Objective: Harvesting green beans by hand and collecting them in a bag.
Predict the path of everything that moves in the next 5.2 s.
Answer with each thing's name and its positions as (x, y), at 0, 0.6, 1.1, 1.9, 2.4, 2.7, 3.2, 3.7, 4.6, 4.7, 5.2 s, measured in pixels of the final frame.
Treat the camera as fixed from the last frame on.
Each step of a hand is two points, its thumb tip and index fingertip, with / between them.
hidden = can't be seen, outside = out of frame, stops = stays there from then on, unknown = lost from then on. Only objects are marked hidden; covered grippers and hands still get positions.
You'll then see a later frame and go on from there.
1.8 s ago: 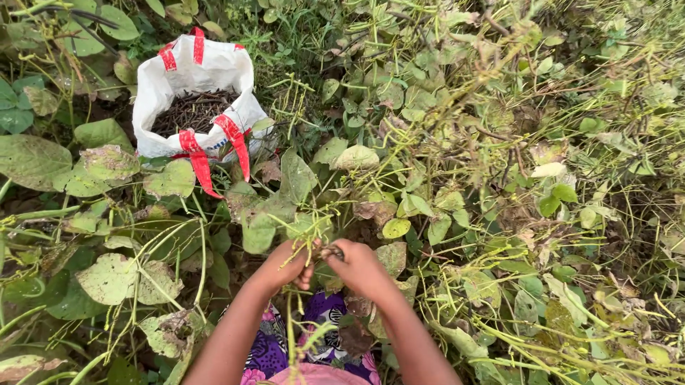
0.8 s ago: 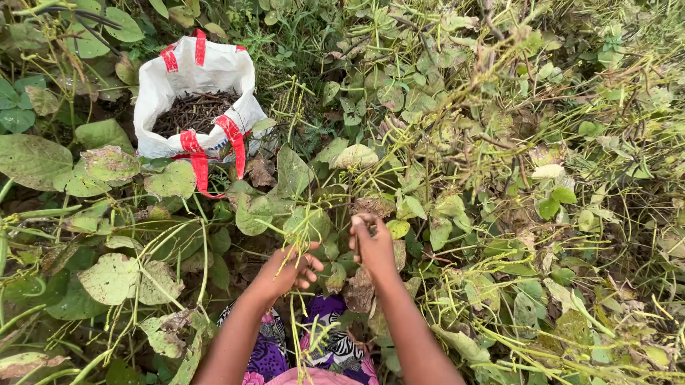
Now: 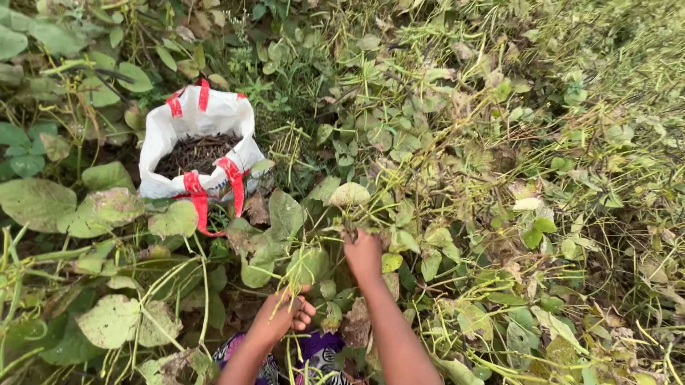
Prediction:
bunch of dark bean pods: (351, 235) (369, 287) (386, 269) (332, 276) (356, 138) (327, 122) (286, 210) (214, 90) hidden hidden hidden
bean plant with green pods: (298, 273) (316, 204) (317, 185) (318, 231) (327, 232) (310, 220) (279, 199) (267, 209) (269, 236) (268, 237) (256, 241)
left hand: (301, 298)/(310, 287) (336, 241)/(337, 239) (342, 213)/(348, 203) (319, 264)/(322, 257) (310, 271)/(320, 270) unknown
right hand: (344, 240)/(350, 237) (363, 277)/(360, 278) (374, 266)/(375, 264) (333, 254)/(333, 262) (362, 110)/(359, 99) (312, 127)/(320, 122) (290, 210)/(283, 201) (195, 102)/(213, 96) (276, 179)/(279, 183) (267, 208)/(286, 213) (259, 212)/(265, 215)

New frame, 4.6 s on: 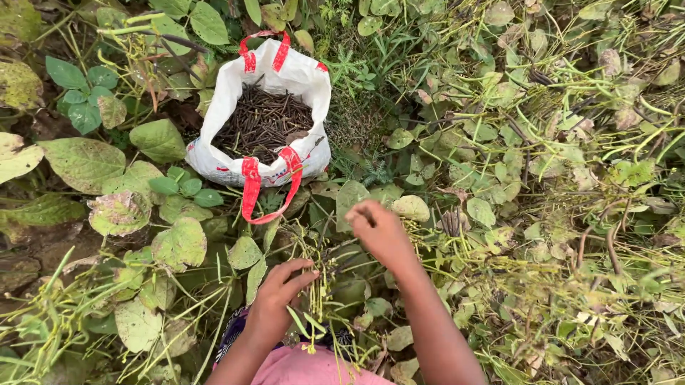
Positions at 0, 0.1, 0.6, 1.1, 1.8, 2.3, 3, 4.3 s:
bunch of dark bean pods: hidden hidden hidden (339, 262) (326, 264) (322, 267) (282, 271) (290, 290)
bean plant with green pods: (319, 273) (318, 275) (304, 277) (298, 273) (294, 272) (285, 264) (257, 253) (274, 253)
left hand: (293, 298)/(313, 272) (291, 300)/(311, 275) (285, 309)/(303, 286) (277, 301)/(290, 281) (280, 301)/(286, 282) (261, 285)/(269, 271) (240, 261)/(240, 246) (250, 284)/(254, 268)
right hand: (347, 213)/(348, 215) (324, 230)/(341, 237) (313, 223)/(317, 223) (335, 263)/(326, 267) (321, 268)/(319, 269) (310, 300)/(316, 271) (277, 296)/(286, 271) (276, 305)/(273, 285)

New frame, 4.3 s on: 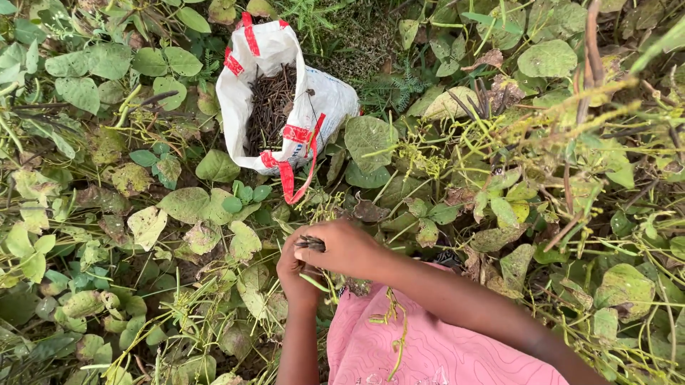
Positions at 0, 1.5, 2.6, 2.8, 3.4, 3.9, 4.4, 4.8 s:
bunch of dark bean pods: (310, 244) (338, 269) (366, 212) (392, 209) (347, 216) (353, 215) (405, 256) (402, 249)
bean plant with green pods: (319, 214) (330, 223) (319, 219) (310, 220) (319, 228) (333, 226) (332, 249) (309, 255)
left hand: (308, 246)/(307, 232) (331, 245)/(305, 215) (282, 237)/(278, 228) (283, 237)/(278, 227) (304, 240)/(301, 229) (325, 242)/(324, 233) (297, 245)/(294, 233) (274, 250)/(272, 242)
right hand: (298, 260)/(296, 244) (330, 277)/(326, 264) (348, 207)/(350, 208) (400, 187)/(392, 193) (326, 227)/(340, 218) (342, 219)/(358, 214) (389, 266)/(389, 260) (451, 287)/(449, 288)

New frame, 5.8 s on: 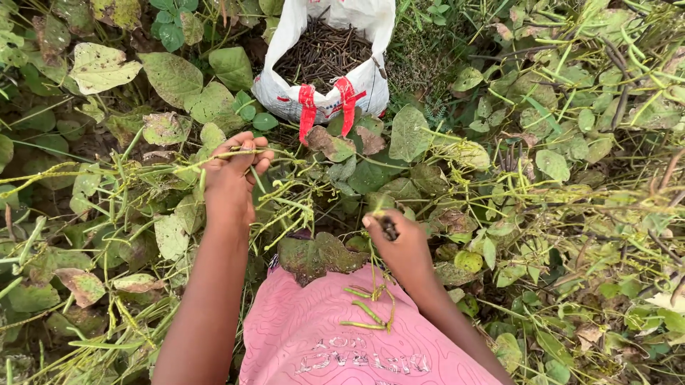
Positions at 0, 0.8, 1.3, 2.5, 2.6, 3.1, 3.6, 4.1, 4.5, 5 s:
bunch of dark bean pods: (386, 227) (357, 218) (414, 242) hidden hidden (349, 193) (353, 212) (377, 221) (417, 167) hidden
bean plant with green pods: (294, 187) (299, 167) (300, 185) (290, 195) (307, 203) (319, 198) (324, 210) (328, 227) (354, 199) (354, 199)
left hand: (249, 142)/(250, 135) (259, 120)/(260, 115) (270, 130)/(272, 121) (279, 193)/(292, 167) (300, 217)/(309, 182) (315, 213)/(321, 186) (316, 226)/(327, 207) (299, 245)/(292, 249) (223, 204)/(200, 203) (326, 43)/(289, 5)
right hand: (367, 223)/(381, 199) (340, 231)/(340, 229) (402, 242)/(400, 252) (323, 201)/(323, 194) (339, 193)/(327, 187) (333, 198)/(335, 186) (336, 220)/(341, 209) (357, 228)/(362, 222) (399, 162)/(394, 156) (345, 38)/(361, 38)

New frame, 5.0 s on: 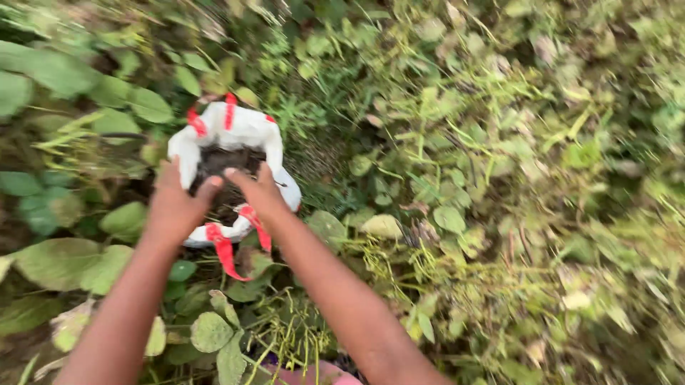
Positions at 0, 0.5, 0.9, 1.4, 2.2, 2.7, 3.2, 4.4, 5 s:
bean plant with brown pods: (492, 278) (492, 278) outside outside outside outside outside outside outside
left hand: (217, 183)/(173, 158) (415, 298)/(422, 269) (507, 355)/(521, 305) outside outside outside outside outside outside
right hand: (235, 171)/(254, 160) (457, 357)/(460, 350) outside outside outside outside outside outside outside

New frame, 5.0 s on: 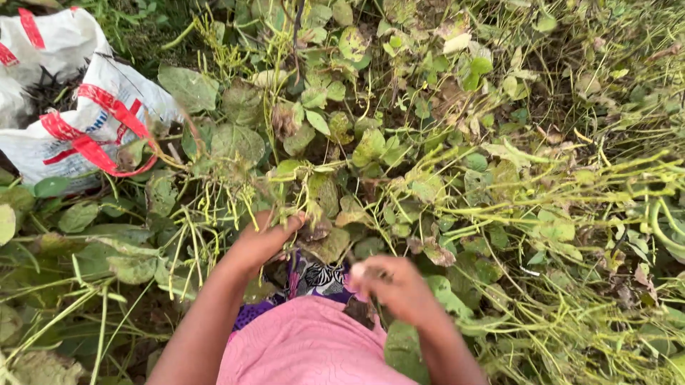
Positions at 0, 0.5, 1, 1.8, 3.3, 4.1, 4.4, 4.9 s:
bunch of dark bean pods: (375, 278) (330, 259) (357, 249) (351, 275) (329, 234) (309, 272) (393, 291) (325, 252)
bean plant with brown pods: (294, 203) (296, 207) (288, 205) (287, 222) (282, 201) (298, 217) (298, 223) (309, 209)
left hand: (297, 220)/(283, 214) (309, 225)/(272, 210) (288, 210)/(257, 218) (287, 231)/(290, 233) (273, 206)/(289, 202) (294, 214)/(300, 197) (296, 221)/(299, 201) (275, 220)/(311, 211)
right hand: (356, 281)/(351, 281) (320, 256)/(323, 256) (360, 224)/(355, 237) (329, 270)/(314, 257) (311, 233)/(301, 238) (297, 286)/(299, 269) (376, 292)/(364, 295) (309, 259)/(324, 241)

